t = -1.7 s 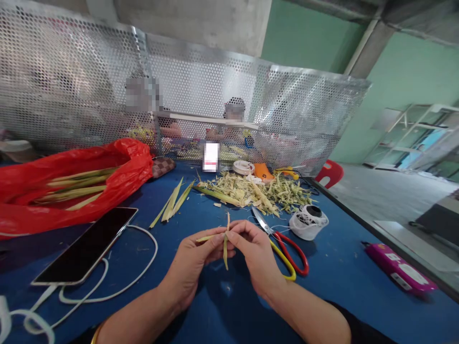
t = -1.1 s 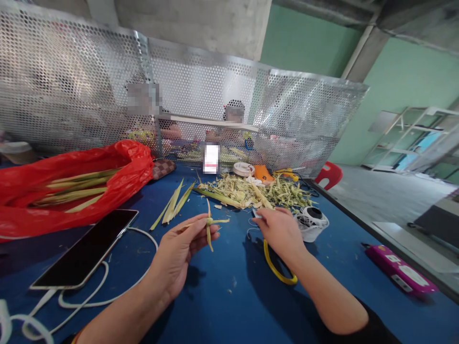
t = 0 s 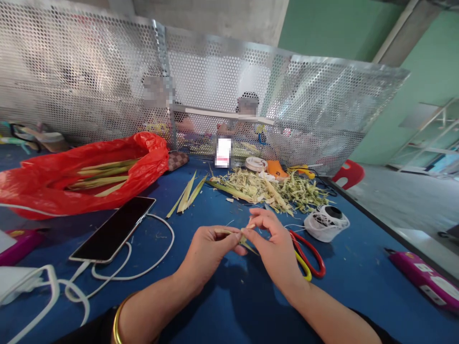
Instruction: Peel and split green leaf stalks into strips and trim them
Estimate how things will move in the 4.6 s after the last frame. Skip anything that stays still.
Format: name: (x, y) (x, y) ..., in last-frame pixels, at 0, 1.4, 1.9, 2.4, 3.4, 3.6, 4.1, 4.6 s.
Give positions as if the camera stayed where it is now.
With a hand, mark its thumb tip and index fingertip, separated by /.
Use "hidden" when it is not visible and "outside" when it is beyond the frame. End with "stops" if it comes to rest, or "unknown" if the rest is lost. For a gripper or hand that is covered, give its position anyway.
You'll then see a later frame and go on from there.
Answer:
left hand: (244, 234)/(248, 233) (244, 233)/(240, 234) (245, 234)/(244, 235) (244, 236)/(244, 240) (243, 237)/(240, 236) (244, 236)/(242, 239) (239, 237)/(238, 237) (244, 241)/(243, 244)
right hand: (246, 228)/(248, 232) (244, 226)/(250, 232) (247, 227)/(251, 228) (246, 227)/(250, 221) (245, 231)/(247, 227) (245, 229)/(249, 226) (247, 233)/(237, 221) (250, 239)/(241, 243)

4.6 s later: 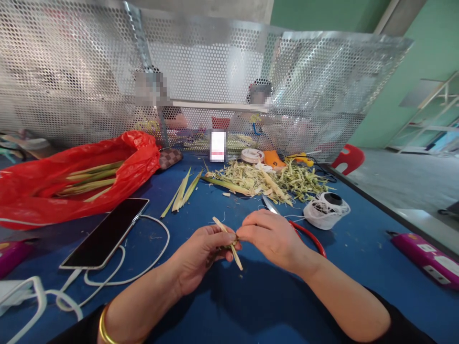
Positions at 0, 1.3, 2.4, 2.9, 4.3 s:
right hand: (245, 234)/(236, 239) (241, 239)/(244, 244) (241, 233)/(248, 243) (243, 229)/(249, 246) (248, 223)/(253, 239)

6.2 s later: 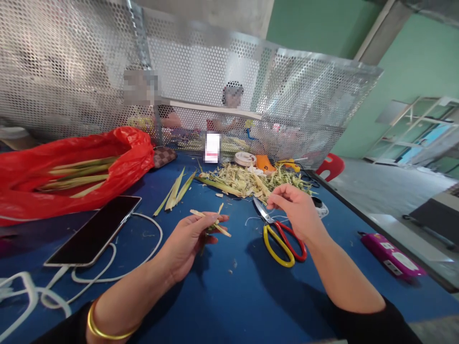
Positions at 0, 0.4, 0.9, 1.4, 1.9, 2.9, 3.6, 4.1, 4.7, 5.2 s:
woven green leaf strip figure: (214, 224) (218, 219) (211, 225) (217, 232) (219, 230) (214, 226) (226, 238) (213, 221) (216, 235) (214, 221)
thin white string piece: hidden (233, 200) (233, 212) (222, 221) (223, 226) (219, 224) (224, 228) (223, 228) (221, 228) (219, 221)
left hand: (220, 214)/(225, 218) (223, 211)/(229, 212) (218, 215)/(217, 220) (226, 223)/(224, 232) (225, 224)/(227, 228) (220, 221)/(218, 224) (233, 242)/(228, 239) (218, 220)/(218, 217) (224, 242)/(222, 240) (219, 221)/(217, 221)
right hand: (269, 195)/(270, 198) (243, 185)/(243, 183) (249, 190)/(247, 191) (223, 220)/(220, 222) (227, 219)/(228, 226) (220, 233)/(222, 238) (222, 223)/(227, 229) (221, 220)/(225, 229) (226, 222)/(229, 232) (220, 224)/(222, 233)

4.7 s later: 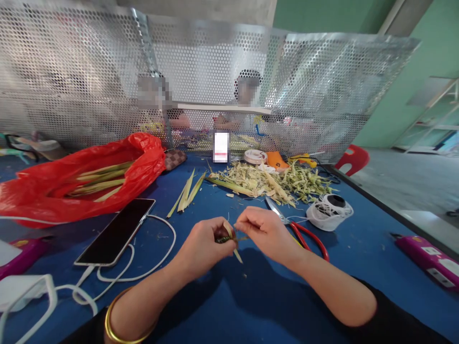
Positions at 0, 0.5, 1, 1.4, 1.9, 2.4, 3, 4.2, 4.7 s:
woven green leaf strip figure: (228, 237) (225, 223) (231, 235) (226, 220) (233, 240) (221, 217) (231, 225) (235, 232) (228, 224)
left hand: (236, 244)/(235, 242) (230, 223)/(229, 223) (234, 240)/(237, 244) (230, 222)/(229, 222) (234, 238)/(238, 244) (223, 221)/(223, 221) (234, 226)/(232, 228) (243, 233)/(237, 220) (235, 222)/(237, 221)
right hand: (237, 224)/(242, 235) (232, 226)/(235, 235) (237, 223)/(238, 231) (231, 226)/(235, 234) (236, 222)/(240, 231) (233, 228)/(231, 236) (232, 223)/(236, 229) (234, 227)/(243, 229) (235, 226)/(234, 231)

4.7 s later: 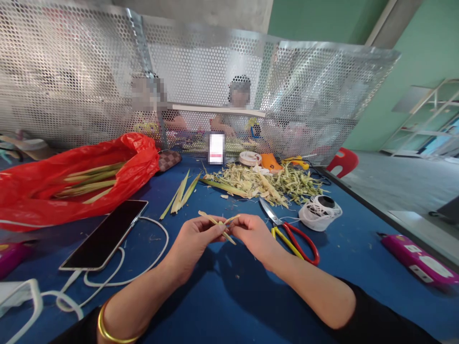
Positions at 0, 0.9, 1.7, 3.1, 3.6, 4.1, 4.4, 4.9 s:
woven green leaf strip figure: (222, 226) (217, 227) (231, 268) (226, 274) (228, 271) (229, 266) (229, 267) (230, 262)
thin white string piece: hidden (224, 223) (233, 257) (231, 248) (232, 249) (232, 243) stops
left hand: (228, 224)/(230, 222) (219, 228)/(222, 221) (220, 263)/(229, 250) (237, 249)/(231, 254) (235, 250)/(233, 254) (236, 244)/(232, 252) (234, 235)/(233, 250) (235, 245)/(232, 246)
right hand: (228, 228)/(227, 233) (229, 225)/(231, 234) (246, 254)/(239, 261) (236, 267)/(235, 264) (234, 256)/(237, 263) (237, 230)/(242, 237) (231, 249)/(231, 243) (230, 250)/(236, 253)

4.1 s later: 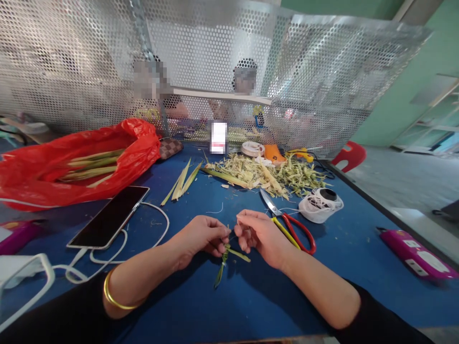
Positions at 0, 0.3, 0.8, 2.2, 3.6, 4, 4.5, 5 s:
woven green leaf strip figure: (226, 251) (226, 252) (227, 248) (230, 255) (226, 248) (226, 244) (227, 242) (224, 239)
thin white string piece: (229, 230) (231, 227) (229, 229) (205, 219) (204, 213) (210, 223) (208, 227) (209, 220)
left hand: (234, 231)/(229, 238) (232, 222)/(231, 237) (232, 232)/(230, 233) (236, 243)/(232, 243) (230, 237)/(228, 237) (224, 230)/(229, 234) (228, 230)/(226, 234) (223, 226)/(225, 232)
right hand: (235, 218)/(240, 225) (229, 236)/(229, 230) (228, 237)/(233, 240) (242, 232)/(231, 231) (236, 230)/(227, 227) (235, 233)/(226, 231) (235, 231)/(230, 235) (244, 232)/(238, 234)

